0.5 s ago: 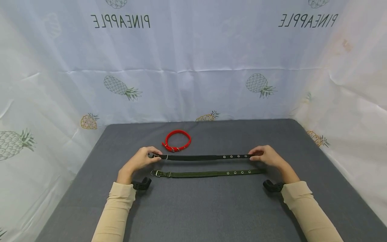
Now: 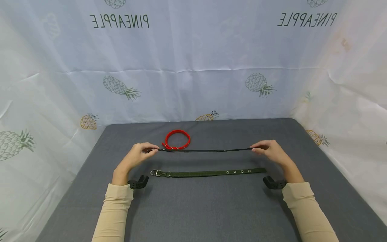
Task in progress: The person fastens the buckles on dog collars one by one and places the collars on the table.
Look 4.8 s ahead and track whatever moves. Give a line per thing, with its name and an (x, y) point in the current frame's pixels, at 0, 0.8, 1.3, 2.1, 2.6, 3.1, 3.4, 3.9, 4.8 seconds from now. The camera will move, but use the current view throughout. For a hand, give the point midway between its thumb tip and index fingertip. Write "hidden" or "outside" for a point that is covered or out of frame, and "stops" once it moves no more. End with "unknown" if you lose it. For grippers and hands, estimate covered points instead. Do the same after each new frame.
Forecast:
black dog collar: (204, 151) (205, 136) (205, 145) (205, 161) (209, 167) (210, 163) (211, 165) (212, 167) (213, 168)
left hand: (157, 153) (159, 142) (168, 140) (187, 139) (195, 148) (196, 152) (197, 153) (198, 155) (199, 157)
right hand: (253, 150) (253, 139) (242, 135) (220, 139) (211, 142) (204, 147) (204, 149) (205, 152) (200, 156)

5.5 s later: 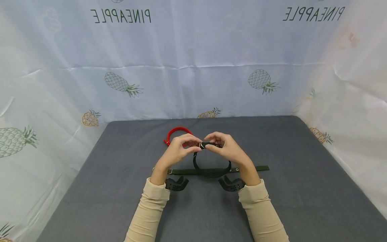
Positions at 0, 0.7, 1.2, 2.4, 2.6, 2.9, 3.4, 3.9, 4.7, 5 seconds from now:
black dog collar: (212, 175) (208, 174) (204, 162) (206, 161) (206, 161) (205, 162) (204, 165) (204, 167) (203, 164) (203, 162)
left hand: (202, 148) (201, 142) (201, 140) (187, 129) (187, 128) (193, 132) (203, 139) (202, 141) (203, 143) (204, 145)
right hand: (206, 145) (205, 140) (202, 141) (206, 138) stops

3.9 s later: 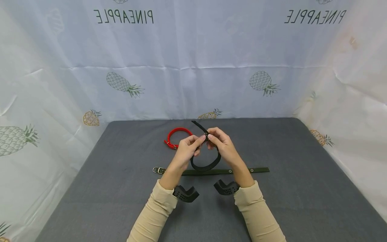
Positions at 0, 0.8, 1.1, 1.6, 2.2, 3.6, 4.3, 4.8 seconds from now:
black dog collar: (205, 168) (204, 164) (204, 163) (204, 164) (205, 160) (202, 158) stops
right hand: (207, 136) (208, 136) (207, 137) (208, 137) (214, 134) (210, 140) (209, 143) (208, 144)

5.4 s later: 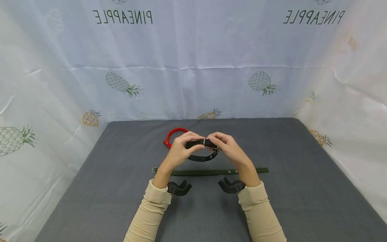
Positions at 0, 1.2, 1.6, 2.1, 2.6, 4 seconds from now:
black dog collar: (202, 159) (200, 155) (200, 156) (201, 152) (208, 143) (207, 131)
left hand: (204, 145) (197, 136) (197, 136) (190, 132) stops
right hand: (208, 141) (212, 140) (212, 141) (212, 139) (217, 135) (214, 136)

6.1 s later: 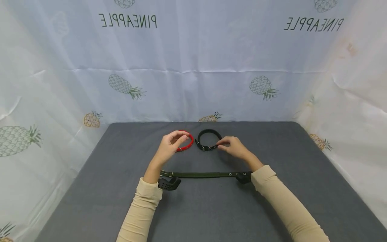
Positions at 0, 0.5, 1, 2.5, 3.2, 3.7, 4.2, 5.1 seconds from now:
olive green dog collar: (209, 175) (209, 175) (209, 175) (210, 164) (210, 150) (211, 148) (211, 154) (213, 163)
left hand: (187, 137) (176, 149) (167, 162) (164, 167) (162, 153) (167, 146) (178, 142) (197, 143)
right hand: (218, 147) (239, 156) (253, 167) (256, 165) (259, 154) (255, 145) (245, 139) (221, 145)

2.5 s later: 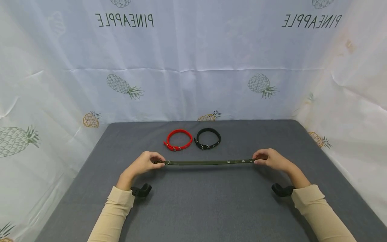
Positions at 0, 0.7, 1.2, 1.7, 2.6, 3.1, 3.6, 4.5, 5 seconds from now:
olive green dog collar: (209, 163) (209, 149) (210, 147) (209, 153) (211, 162) (212, 163) (213, 161) (215, 162) (217, 173)
left hand: (163, 166) (161, 152) (165, 145) (176, 141) (195, 142) (199, 147) (200, 147) (203, 148) (205, 151)
right hand: (255, 163) (258, 153) (254, 143) (243, 137) (219, 144) (211, 146) (210, 147) (208, 149) (206, 146)

